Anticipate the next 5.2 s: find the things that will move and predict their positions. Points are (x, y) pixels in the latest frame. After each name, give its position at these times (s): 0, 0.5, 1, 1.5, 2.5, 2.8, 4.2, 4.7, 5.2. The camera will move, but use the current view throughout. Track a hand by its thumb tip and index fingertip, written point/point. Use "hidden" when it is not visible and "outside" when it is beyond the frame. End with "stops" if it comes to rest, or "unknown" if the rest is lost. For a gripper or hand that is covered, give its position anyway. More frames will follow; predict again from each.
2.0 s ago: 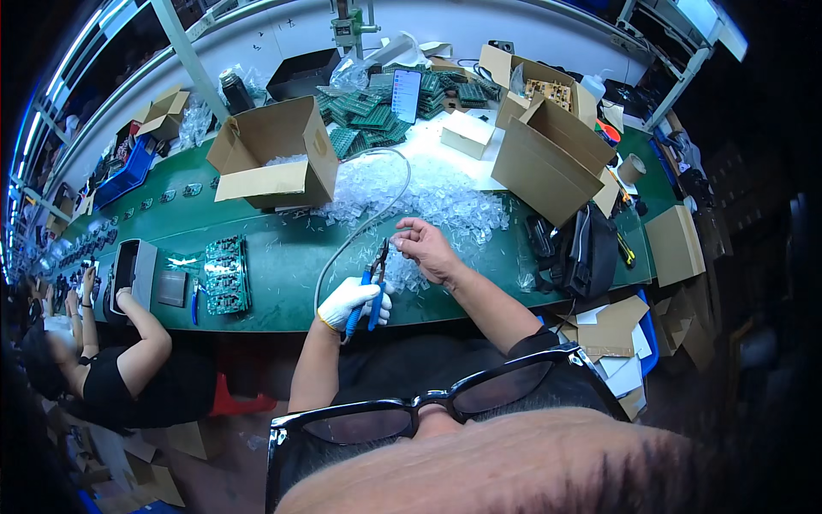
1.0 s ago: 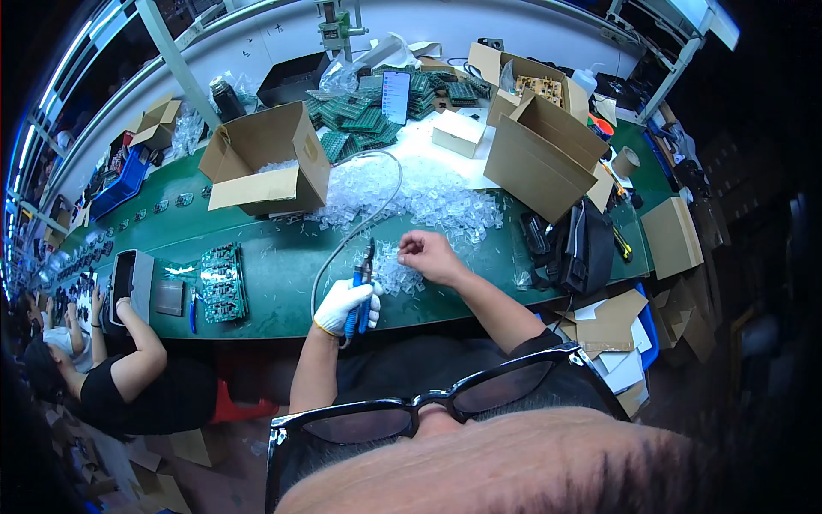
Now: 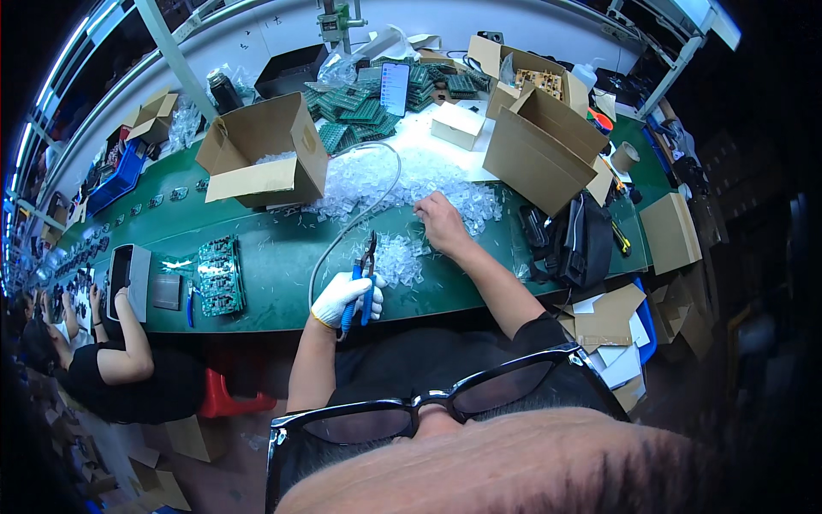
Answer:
small clear plastic piece: (417, 211) (388, 237) (385, 238) (409, 236) hidden hidden hidden hidden hidden
small clear plastic piece: hidden hidden hidden hidden hidden hidden hidden (413, 212) (394, 231)
right hand: (421, 214)/(415, 209) (391, 232)/(387, 228) (386, 235)/(386, 233) (404, 239)/(405, 232) (396, 233)/(392, 227) (392, 233)/(385, 226) (395, 252)/(394, 245) (417, 215)/(413, 206) (392, 228)/(391, 225)

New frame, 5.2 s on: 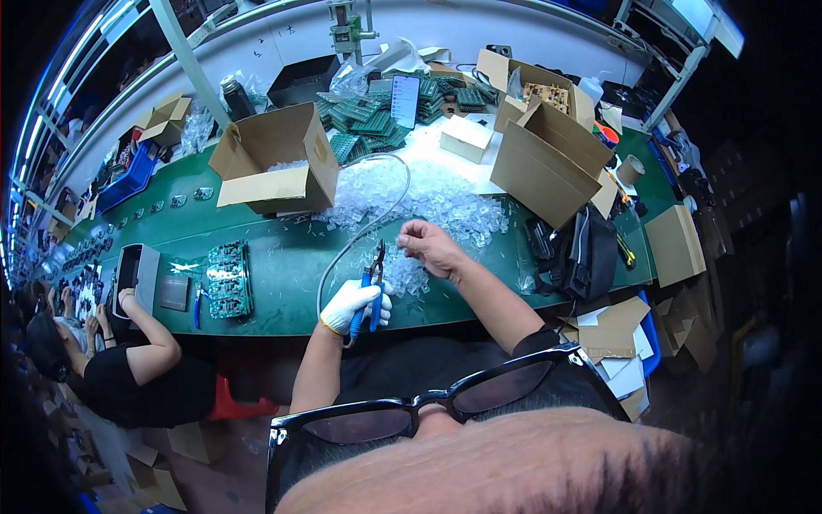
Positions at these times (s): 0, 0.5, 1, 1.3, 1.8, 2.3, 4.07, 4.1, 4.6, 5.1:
small clear plastic piece: hidden hidden hidden hidden hidden (431, 222) (390, 245) (391, 245) (401, 258) hidden
right hand: (399, 239)/(398, 235) (391, 243)/(390, 237) (396, 245)/(396, 241) (392, 244)/(392, 239) (400, 253)/(402, 247) (432, 225)/(432, 216) (392, 249)/(391, 240) (393, 248)/(392, 240) (401, 265)/(402, 249) (439, 234)/(441, 222)

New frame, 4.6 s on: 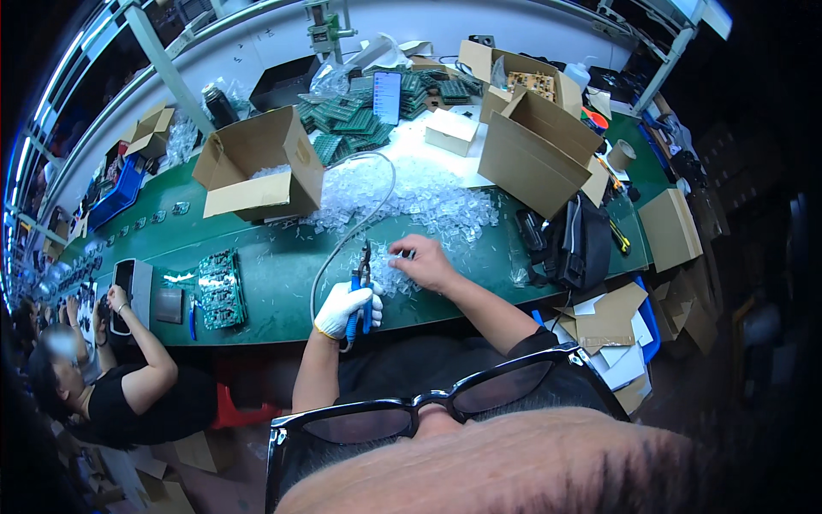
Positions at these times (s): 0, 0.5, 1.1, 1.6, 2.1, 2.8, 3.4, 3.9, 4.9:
small clear plastic piece: hidden (429, 223) (394, 246) (381, 243) (381, 245) (396, 253) hidden hidden hidden
small clear plastic piece: hidden hidden hidden hidden hidden hidden (425, 215) (394, 242) (387, 248)
right hand: (392, 264)/(393, 248) (429, 230)/(431, 218) (397, 246)/(393, 239) (385, 242)/(383, 231) (383, 244)/(384, 237) (399, 255)/(399, 248) (425, 217)/(425, 210) (396, 239)/(392, 227) (392, 245)/(393, 237)

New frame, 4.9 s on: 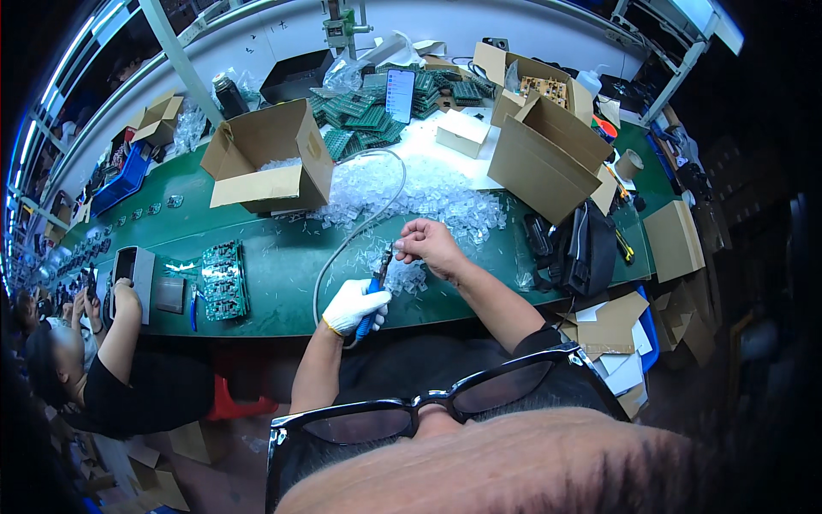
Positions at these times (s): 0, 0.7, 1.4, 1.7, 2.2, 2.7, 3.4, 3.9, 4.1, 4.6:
blue-handled cutting pliers: (378, 283) (369, 279) (374, 277) (374, 278) (377, 278) (381, 290) (367, 269) (359, 263) stops
small clear plastic piece: hidden (425, 223) (398, 243) (397, 245) (393, 242) (402, 245) hidden hidden hidden hidden
left hand: (389, 295)/(386, 300) (376, 289)/(384, 290) (377, 287)/(389, 290) (380, 288)/(390, 291) (382, 289)/(392, 291) (393, 292)/(393, 297) (366, 272)/(386, 277) (355, 267)/(381, 270) (352, 265)/(384, 270) (359, 266)/(377, 263)
right hand: (399, 243)/(401, 236) (424, 226)/(424, 217) (397, 248)/(395, 226) (399, 247)/(395, 224) (395, 245)/(399, 217) (406, 247)/(407, 214) (417, 243)/(420, 230) (437, 231)/(436, 224) (435, 237)/(434, 223) (429, 226)/(429, 218)

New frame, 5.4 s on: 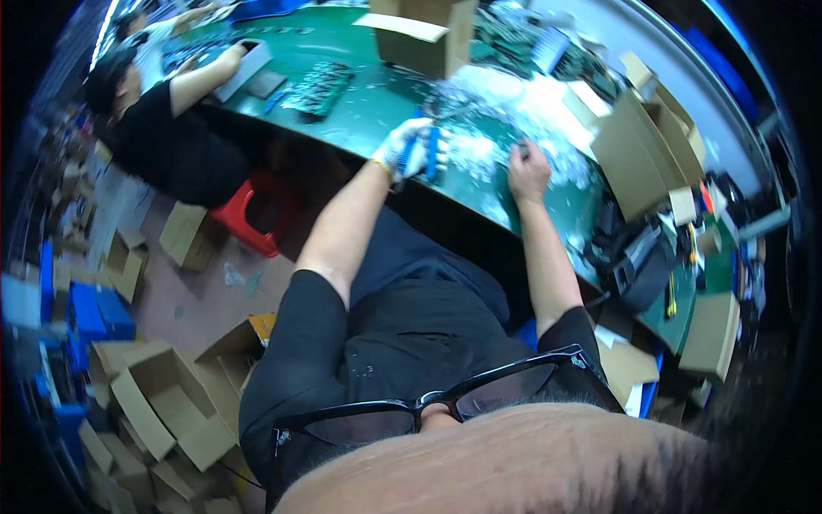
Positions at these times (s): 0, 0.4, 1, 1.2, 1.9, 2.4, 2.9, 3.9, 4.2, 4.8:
left hand: (425, 118)/(451, 135) (415, 114)/(439, 135) (417, 115)/(438, 136) (413, 115)/(436, 136) (413, 116)/(436, 136) (407, 117)/(435, 136) (409, 119)/(438, 138) (405, 128)/(438, 144) stops

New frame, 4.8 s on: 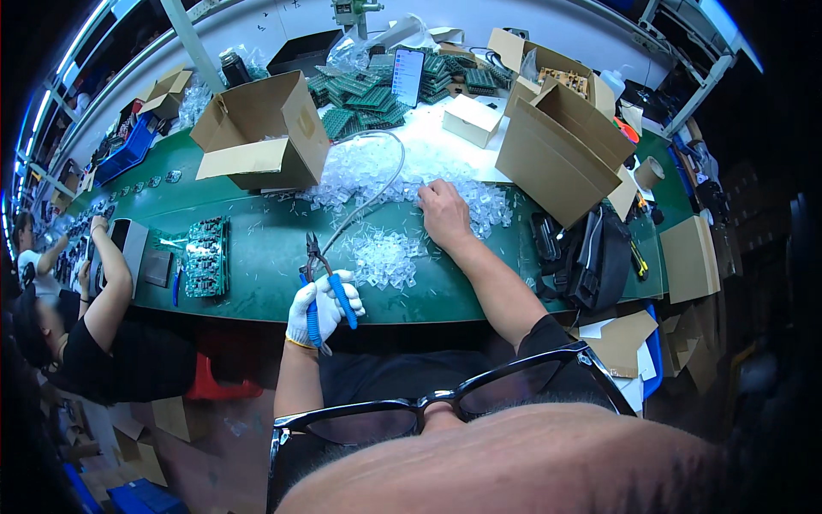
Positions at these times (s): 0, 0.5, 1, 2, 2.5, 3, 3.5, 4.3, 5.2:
blue-handled cutting pliers: (320, 274) (354, 283) (359, 284) (345, 271) (357, 275) (361, 276) stops
small clear plastic piece: (421, 194) (385, 244) (383, 243) hidden hidden hidden hidden hidden hidden
small clear plastic piece: hidden hidden hidden (416, 199) (392, 234) (385, 239) stops
left hand: (309, 285)/(350, 274) (366, 294)/(368, 286) (373, 300)/(373, 292) (347, 282)/(364, 282) (363, 289)/(371, 288) (365, 292)/(373, 290) (365, 290)/(374, 290) (364, 291)/(374, 290) (377, 295)/(374, 296)
right hand: (424, 205)/(422, 193) (387, 248)/(385, 241) (387, 248)/(384, 242) (421, 208)/(416, 203) (397, 228)/(390, 219) (390, 242)/(385, 229) (387, 242)/(385, 225) (388, 239)/(383, 235) (389, 240)/(391, 234)

